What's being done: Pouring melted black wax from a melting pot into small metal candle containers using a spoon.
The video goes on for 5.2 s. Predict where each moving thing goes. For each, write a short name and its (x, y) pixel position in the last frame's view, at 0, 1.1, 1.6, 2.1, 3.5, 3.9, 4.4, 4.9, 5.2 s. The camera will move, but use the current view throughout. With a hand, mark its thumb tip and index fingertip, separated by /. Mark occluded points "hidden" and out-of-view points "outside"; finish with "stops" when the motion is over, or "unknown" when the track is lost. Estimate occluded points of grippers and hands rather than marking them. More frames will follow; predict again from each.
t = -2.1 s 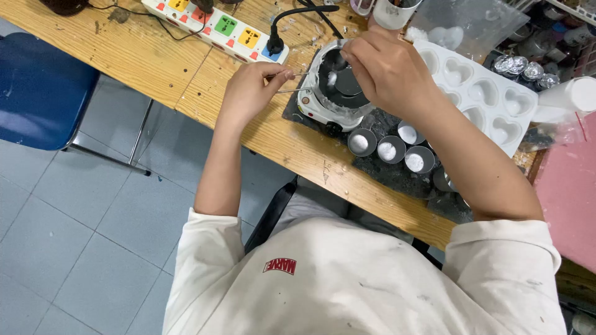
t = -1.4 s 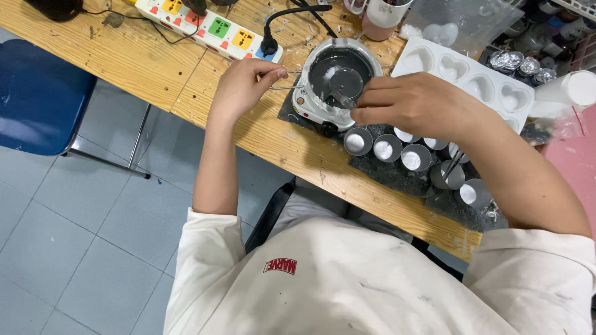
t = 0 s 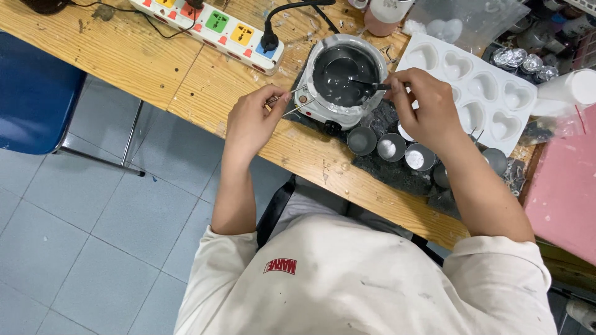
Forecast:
metal spoon: (374, 86) (382, 68) (394, 59) (382, 80) (382, 85) (383, 84) (389, 73) (390, 72) (385, 76)
small metal candle cup: (341, 74) (338, 76) (344, 86) (332, 83) (353, 83) (343, 87) (341, 82) (336, 88) (341, 94)
left hand: (289, 97)/(285, 96) (293, 106)/(290, 104) (295, 110)/(293, 107) (306, 120)/(294, 111) (308, 124)/(297, 112) stops
right hand: (394, 83)/(389, 84) (405, 56)/(396, 62) (435, 51)/(425, 55) (396, 71)/(393, 79) (396, 81)/(393, 83) (421, 72)/(410, 78) (409, 73)/(404, 78) (425, 68)/(413, 72) (418, 83)/(409, 83)

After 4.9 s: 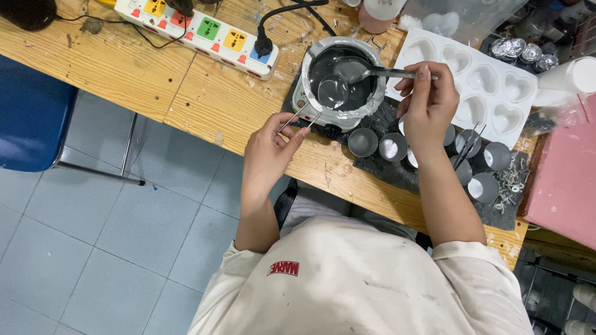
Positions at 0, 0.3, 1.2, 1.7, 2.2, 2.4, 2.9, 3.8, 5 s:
metal spoon: (387, 73) (383, 77) (376, 103) (384, 87) (386, 80) (385, 81) (386, 100) (381, 83) (355, 87)
small metal candle cup: (332, 91) (338, 97) (343, 90) (334, 71) (330, 82) (327, 91) (326, 81) (350, 87) (331, 86)
right hand: (423, 67)/(410, 71) (416, 83)/(407, 84) (404, 116)/(402, 119) (408, 103)/(405, 107) (408, 82)/(402, 83) (413, 87)/(404, 87) (413, 106)/(410, 111) (398, 78)/(394, 80) (370, 90)/(365, 89)

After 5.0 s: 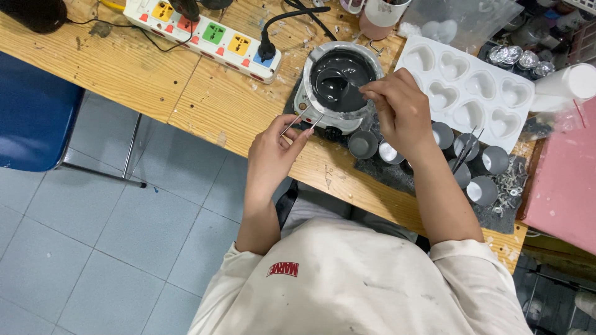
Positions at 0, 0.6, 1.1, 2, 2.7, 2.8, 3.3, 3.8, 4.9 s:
metal spoon: (356, 87) (362, 85) (366, 74) (364, 86) (380, 89) (383, 89) (384, 81) (387, 81) (388, 75)
small metal candle cup: (332, 87) (342, 77) (338, 75) (338, 92) (336, 91) (337, 91) (336, 90) (334, 96) (341, 98)
right hand: (370, 91)/(366, 89) (375, 101)/(372, 96) (383, 72)/(378, 75) (388, 82)/(383, 86) (422, 77)/(409, 83) (423, 79)/(410, 85) (400, 86)/(396, 85) (426, 80)/(414, 82) (425, 81)/(414, 83)

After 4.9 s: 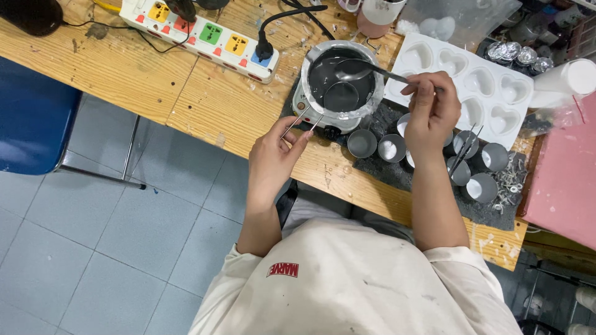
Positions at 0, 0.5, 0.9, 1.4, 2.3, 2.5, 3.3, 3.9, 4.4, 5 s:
metal spoon: (387, 74) (375, 89) (377, 97) (383, 92) (372, 95) (369, 100) (360, 102) (380, 82) (374, 97) (373, 102)
small metal candle cup: (341, 98) (337, 91) (328, 91) (331, 90) (335, 98) (337, 99) (340, 94) (346, 81) (328, 79) (333, 81)
right hand: (425, 80)/(413, 82) (389, 81)/(390, 90) (396, 88)/(385, 93) (417, 77)/(406, 84) (392, 101)/(388, 106) (383, 115)/(387, 117) (369, 122)/(371, 118) (393, 100)/(394, 98) (387, 113)/(382, 110) (411, 91)/(397, 96)

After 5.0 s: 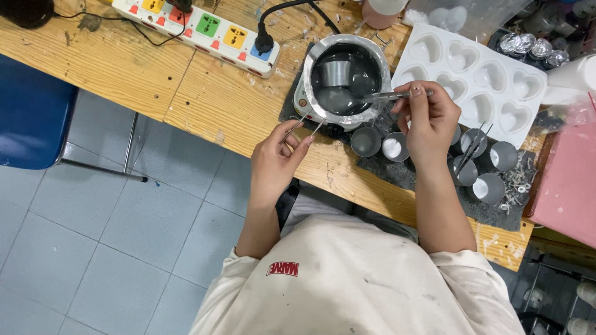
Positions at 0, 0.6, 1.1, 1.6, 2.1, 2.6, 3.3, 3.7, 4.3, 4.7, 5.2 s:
metal spoon: (376, 98) (381, 110) (375, 115) (375, 119) (379, 116) (388, 101) (556, 160) (583, 182) (443, 95) (367, 80) (376, 79)
small metal candle cup: (334, 74) (347, 83) (341, 82) (341, 82) (341, 82) (341, 82) (341, 82) (341, 82) (341, 82) (339, 73) (327, 86)
left hand: (312, 141)/(300, 124) (311, 143)/(300, 124) (310, 142)/(300, 125) (311, 141)/(300, 124) (311, 141)/(299, 125) (312, 141)/(301, 124) (308, 140)/(298, 124) (305, 131)/(296, 117) (305, 138)/(293, 122) stops
right hand: (417, 86)/(402, 91) (423, 114)/(411, 114) (410, 128)/(401, 127) (407, 137)/(400, 133) (421, 130)/(405, 128) (439, 90)/(418, 97) outside/(590, 181) outside/(591, 200) (488, 121)/(476, 117) (378, 81)/(374, 79) (412, 61)/(397, 68)

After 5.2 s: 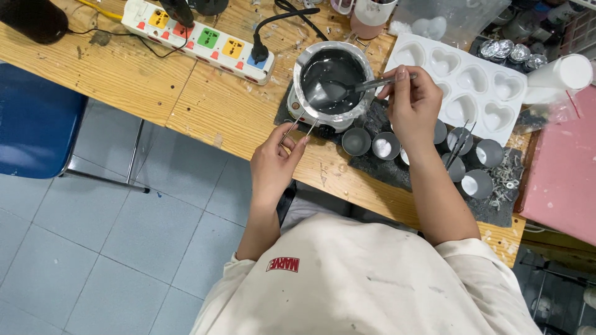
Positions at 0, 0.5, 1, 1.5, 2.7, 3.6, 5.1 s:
metal spoon: (369, 86) (355, 60) (370, 87) (360, 101) (378, 96) (391, 78) (369, 78)
right hand: (401, 69)/(388, 76) (383, 79)/(369, 77) (382, 94)/(393, 92) (370, 106)/(382, 111) (391, 84)/(400, 91) (434, 68)/(430, 71) (409, 51)/(395, 64)

